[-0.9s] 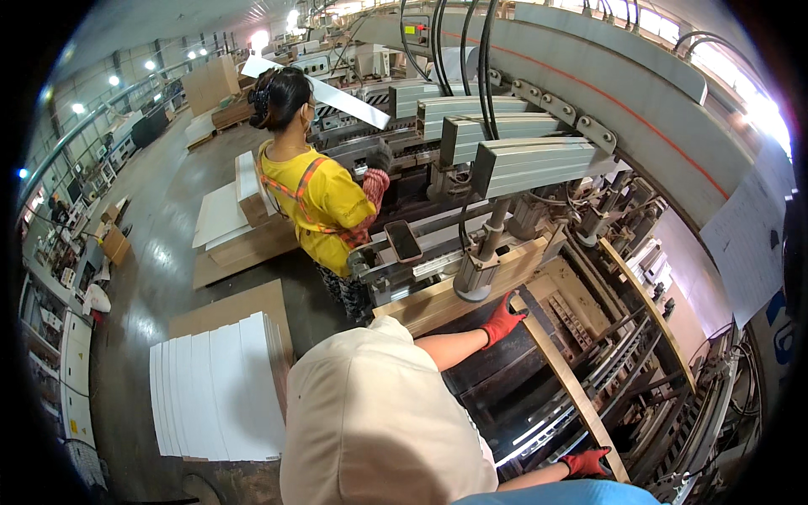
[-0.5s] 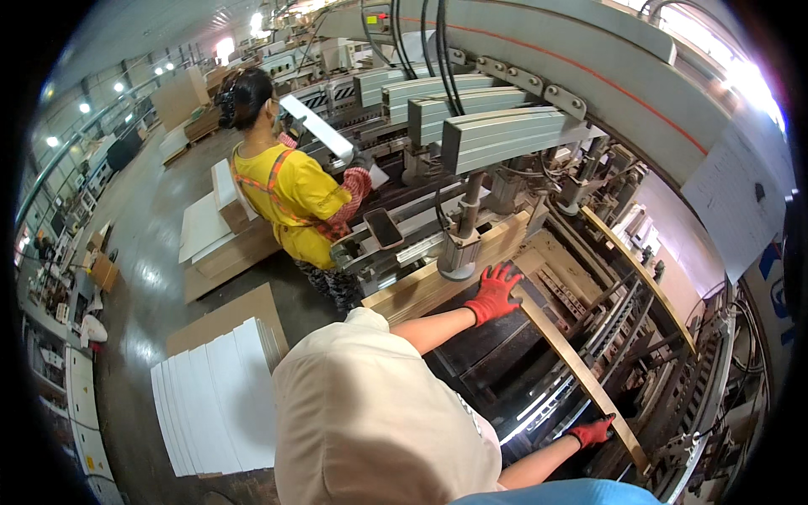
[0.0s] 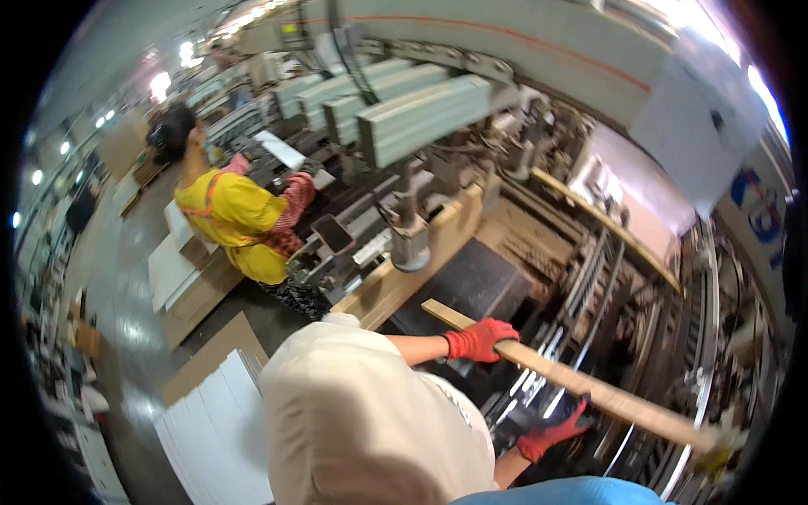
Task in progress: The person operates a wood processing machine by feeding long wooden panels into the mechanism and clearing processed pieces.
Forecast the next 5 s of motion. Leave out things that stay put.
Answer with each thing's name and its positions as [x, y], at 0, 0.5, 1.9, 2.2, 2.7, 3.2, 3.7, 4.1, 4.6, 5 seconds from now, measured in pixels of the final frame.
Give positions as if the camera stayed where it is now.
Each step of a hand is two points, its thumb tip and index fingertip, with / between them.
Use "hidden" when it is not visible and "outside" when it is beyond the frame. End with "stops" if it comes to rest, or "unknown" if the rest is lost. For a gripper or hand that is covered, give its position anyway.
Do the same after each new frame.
long narrow wooden strip: [558, 374] [630, 426] [549, 350] [550, 329] [566, 317] [573, 314] [565, 335] [556, 333] [552, 330] [502, 351]
left hand: [502, 356]/[519, 338] [555, 382]/[594, 287] [451, 248]/[448, 247] [447, 244]/[440, 240] [464, 260]/[458, 258] [471, 255]/[458, 249] [476, 291]/[482, 257] [485, 307]/[497, 270] [497, 312]/[514, 286] [429, 339]/[438, 314]
right hand: [579, 396]/[589, 395] [647, 423]/[663, 406] [597, 377]/[600, 404] [605, 359]/[601, 381] [608, 354]/[608, 376] [608, 354]/[606, 369] [586, 355]/[582, 366] [591, 359]/[586, 370] [594, 362]/[590, 371] [579, 387]/[577, 391]

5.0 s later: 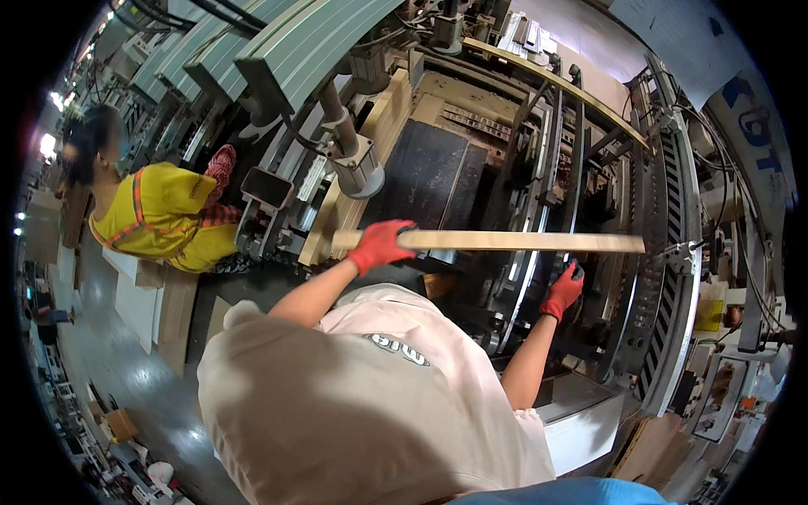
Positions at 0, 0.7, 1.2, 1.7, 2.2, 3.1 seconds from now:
long narrow wooden strip: [490, 241] [446, 176] [374, 122] [374, 114] [373, 137] hidden
left hand: [414, 254]/[412, 224] [359, 268]/[351, 250] [342, 210]/[326, 202] [336, 213]/[316, 208] [335, 219]/[312, 209] [418, 320]/[434, 304]
right hand: [575, 261]/[574, 264] [577, 278]/[574, 277] [575, 276]/[573, 276] [575, 275]/[573, 278] [552, 358]/[551, 350] [424, 422]/[418, 424]

